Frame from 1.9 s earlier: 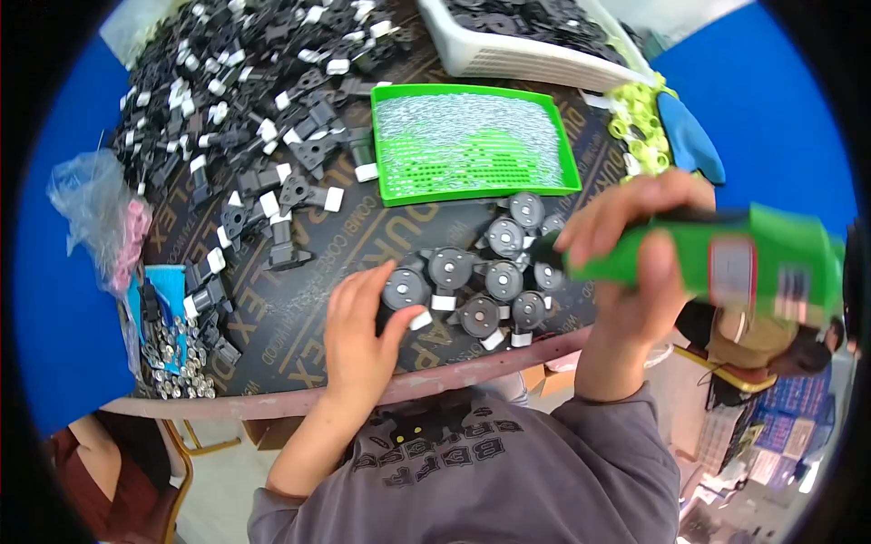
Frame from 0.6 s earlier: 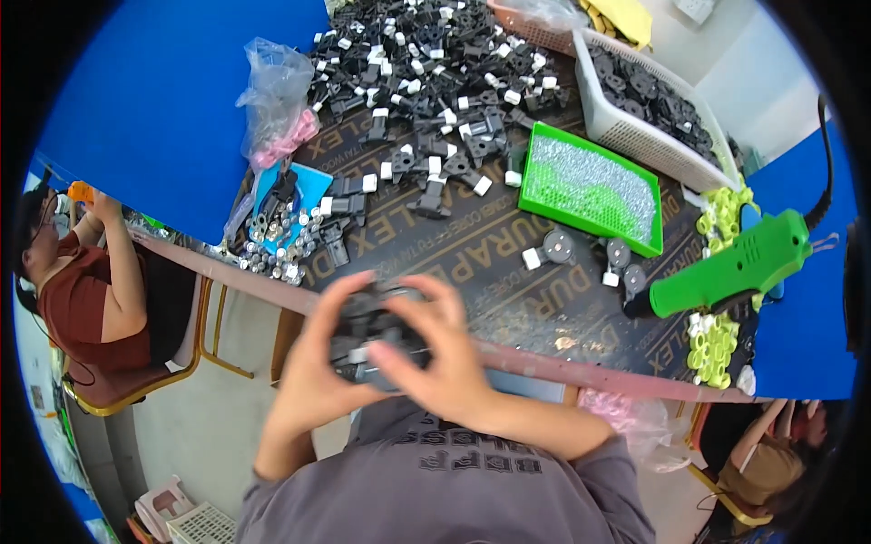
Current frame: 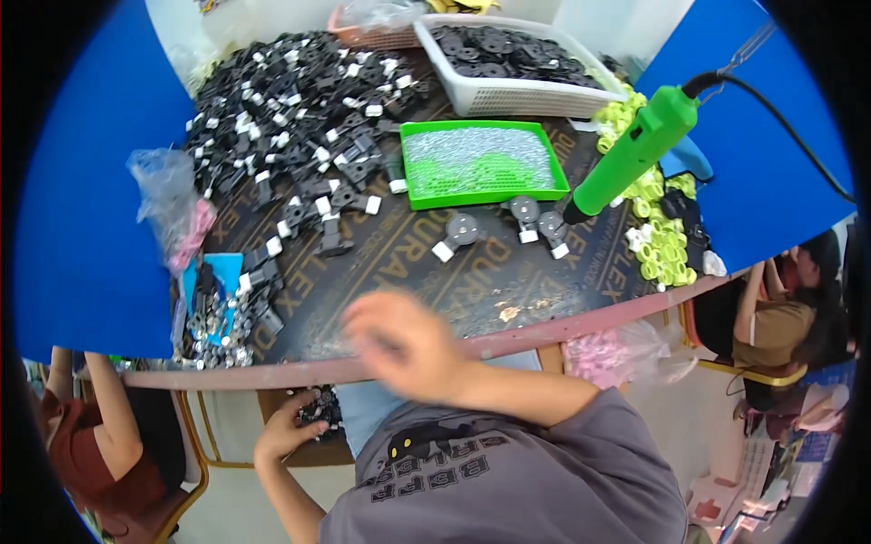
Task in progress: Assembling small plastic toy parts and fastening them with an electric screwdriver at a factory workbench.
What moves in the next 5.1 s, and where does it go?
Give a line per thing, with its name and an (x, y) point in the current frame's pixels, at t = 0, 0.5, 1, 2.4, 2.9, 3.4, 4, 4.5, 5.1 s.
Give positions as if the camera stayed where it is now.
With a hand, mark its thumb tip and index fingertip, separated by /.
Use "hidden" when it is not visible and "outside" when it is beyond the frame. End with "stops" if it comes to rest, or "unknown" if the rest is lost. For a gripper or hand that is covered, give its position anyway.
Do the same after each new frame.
black T-shaped part with white tip: hidden hidden hidden (274, 284) (344, 299) (345, 316) stops
black T-shaped part with white tip: hidden hidden hidden (305, 257) (402, 308) (399, 295) (427, 293) (434, 295) (434, 295)
black T-shaped part with white tip: hidden hidden hidden hidden hidden hidden (374, 259) (394, 288) (394, 288)
black T-shaped part with white tip: hidden hidden hidden hidden hidden hidden (385, 221) (385, 237) (462, 252)
left hand: (323, 428)/(313, 393) (458, 258)/(470, 214) (275, 381)/(323, 339) (255, 327)/(237, 307) (209, 311)/(198, 298) (212, 297)/(198, 276) (358, 280)/(368, 235) (360, 233)/(370, 207) (354, 227)/(356, 208)
right hand: (360, 347)/(354, 329) (510, 226)/(530, 200) (328, 452)/(290, 397) (333, 299)/(311, 281) (396, 328)/(398, 305) (411, 317)/(398, 301) (441, 285)/(429, 257) (419, 256)/(389, 228) (456, 272)/(490, 267)

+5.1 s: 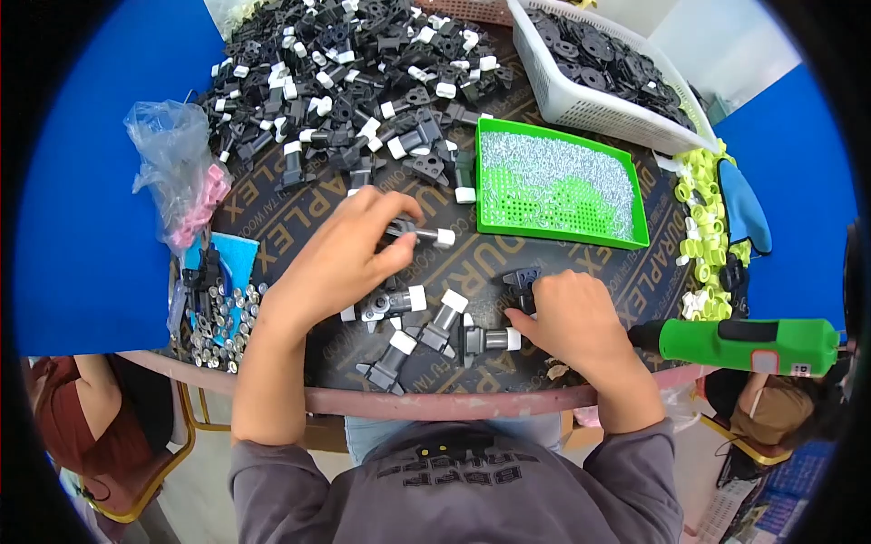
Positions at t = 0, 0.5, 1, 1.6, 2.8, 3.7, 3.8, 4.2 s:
black T-shaped part with white tip: (486, 340) (470, 341) (544, 288) (547, 278) (553, 317) stops
black T-shaped part with white tip: (441, 324) (441, 324) (441, 324) (441, 324) (441, 324) (455, 271) (567, 290) (601, 324)
black T-shaped part with white tip: (521, 288) (499, 300) stops
black T-shaped part with white tip: (422, 234) (460, 261) (460, 272) stops
black T-shaped part with white tip: (391, 303) (391, 303) (391, 303) (391, 303) (371, 288) (384, 287) (386, 291) (386, 269)
black T-shaped part with white tip: hidden hidden hidden (477, 342) (475, 372) (453, 340) stops
left hand: (404, 242)/(408, 216) (459, 270)/(453, 241) (455, 337)/(456, 306) (481, 347)/(484, 331) (342, 286)/(365, 272) (390, 272)/(366, 248) (388, 281)/(376, 255) (390, 278)/(403, 242)
right hand: (511, 312)/(549, 312) (480, 365)/(467, 328) (584, 281)/(567, 242) (542, 290)/(540, 260) (493, 371)/(489, 358) (486, 320)/(462, 291) (572, 307)/(559, 272) (590, 326)/(595, 301)

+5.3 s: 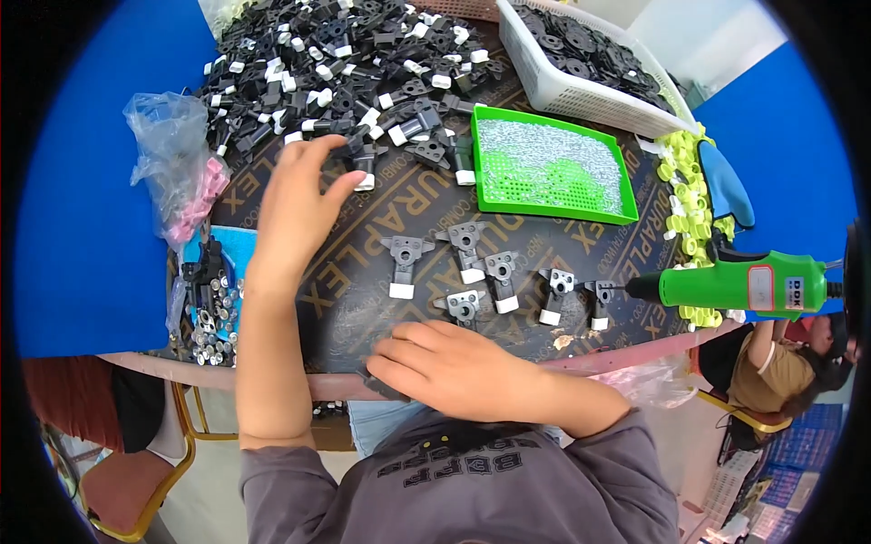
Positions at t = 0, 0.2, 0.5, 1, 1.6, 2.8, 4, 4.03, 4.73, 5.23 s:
black T-shaped part with white tip: (385, 378) (519, 390) (643, 323) (629, 285) (631, 291) stops
black T-shaped part with white tip: (362, 163) (360, 170) (348, 167) (354, 314) (368, 334) stops
black T-shaped part with white tip: hidden hidden hidden hidden hidden (337, 164) (430, 328) (431, 325) (423, 331) (418, 334)
black T-shaped part with white tip: hidden hidden hidden hidden hidden (387, 176) (513, 326) stops
left hand: (354, 174)/(338, 145) (382, 185)/(363, 156) (353, 172)/(336, 162) (346, 310)/(329, 321) (369, 173)/(326, 108) (352, 173)/(339, 154) (434, 338)/(421, 298) (434, 336)/(418, 295) (439, 294)/(427, 253) (253, 283)/(249, 277)
right hand: (414, 388)/(375, 362) (525, 398)/(504, 352) (646, 336)/(655, 301) (622, 300)/(645, 273) (625, 304)/(634, 293) (396, 175)/(410, 175) (519, 359)/(520, 326) (523, 355)/(527, 321) (551, 304)/(553, 284) (555, 303)/(557, 292)

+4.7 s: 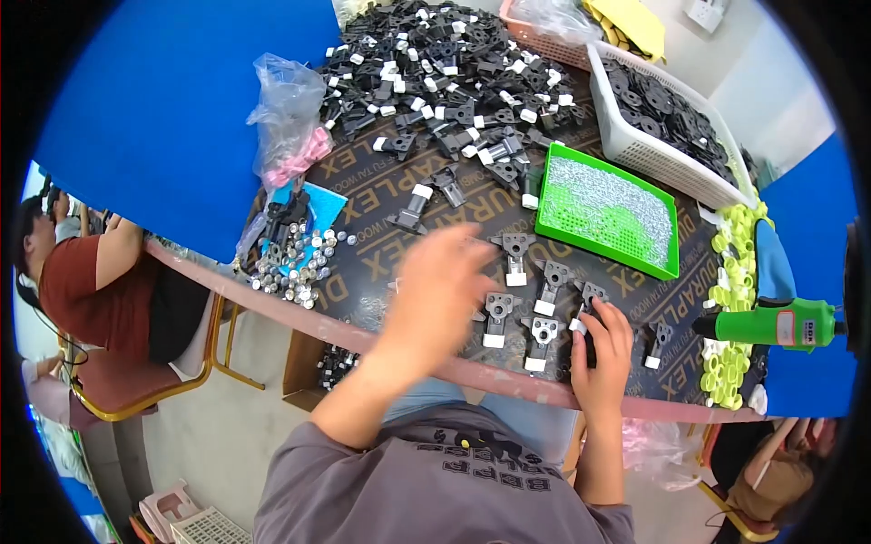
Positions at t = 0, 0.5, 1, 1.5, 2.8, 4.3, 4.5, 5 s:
small round metal caps: hidden hidden hidden (318, 247) (449, 251) (508, 248) (516, 255) (513, 231)
left hand: (479, 291)/(478, 252) (324, 241)/(321, 235) (325, 249)/(320, 243) (326, 255)/(319, 244) (436, 257)/(423, 246) (507, 255)/(515, 253) (502, 251)/(512, 247) (496, 223)/(510, 228)
right hand: (578, 335)/(584, 316) (581, 335)/(585, 324) (581, 337)/(583, 326) (584, 334)/(584, 325) (465, 297)/(468, 253) (505, 266)/(506, 238) (511, 264)/(513, 237) (523, 247)/(527, 230)

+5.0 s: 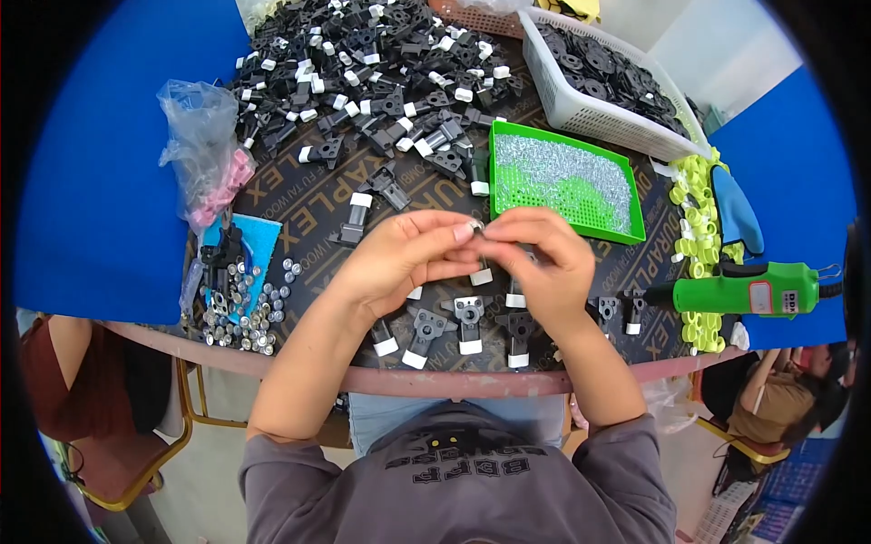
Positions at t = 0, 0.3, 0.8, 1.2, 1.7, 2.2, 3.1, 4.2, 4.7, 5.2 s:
small round metal caps: (476, 228) (435, 189) (466, 234) (475, 241) (488, 258) (491, 265) hidden hidden hidden hidden
left hand: (456, 224)/(471, 224) (419, 193)/(434, 188) (456, 235)/(461, 228) (463, 241)/(466, 238) (478, 262)/(479, 254) (477, 259)/(485, 255) (408, 260)/(401, 254) (279, 295)/(266, 279) (284, 295)/(276, 290) (395, 287)/(399, 274)
right hand: (490, 245)/(492, 227) (491, 239)/(488, 229) (489, 231)/(485, 217) (527, 267)/(524, 260) (500, 263)/(495, 253) (571, 277)/(577, 279) (463, 248)/(470, 240) (448, 271)/(431, 254) (454, 261)/(441, 245) (421, 314)/(417, 281)

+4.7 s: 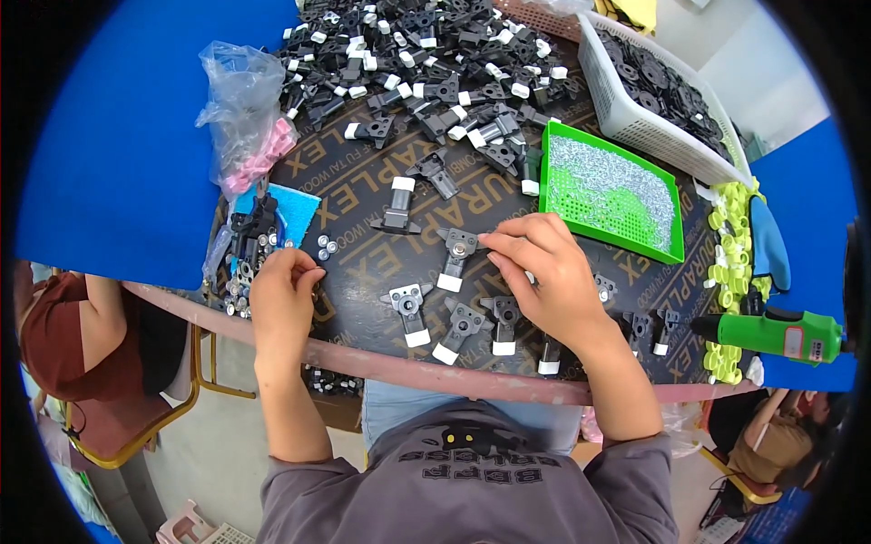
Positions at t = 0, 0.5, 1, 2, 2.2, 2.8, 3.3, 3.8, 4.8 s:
small round metal caps: hidden (454, 283) (482, 263) (489, 307) (487, 310) (502, 356) (523, 386) (512, 379) (413, 379)
left hand: (314, 273)/(306, 267) (437, 278)/(442, 265) (449, 262)/(450, 261) (461, 297)/(496, 291) (455, 302)/(492, 292) (474, 352)/(504, 336) (505, 383)/(531, 381) (496, 373)/(517, 373) (415, 381)/(436, 370)
right hand: (499, 259)/(488, 240) (462, 310)/(464, 276) (490, 272)/(497, 260) (497, 325)/(500, 295) (498, 327)/(500, 292) (507, 367)/(506, 339) (530, 325)/(526, 311) (518, 314)/(515, 297) (470, 332)/(482, 324)

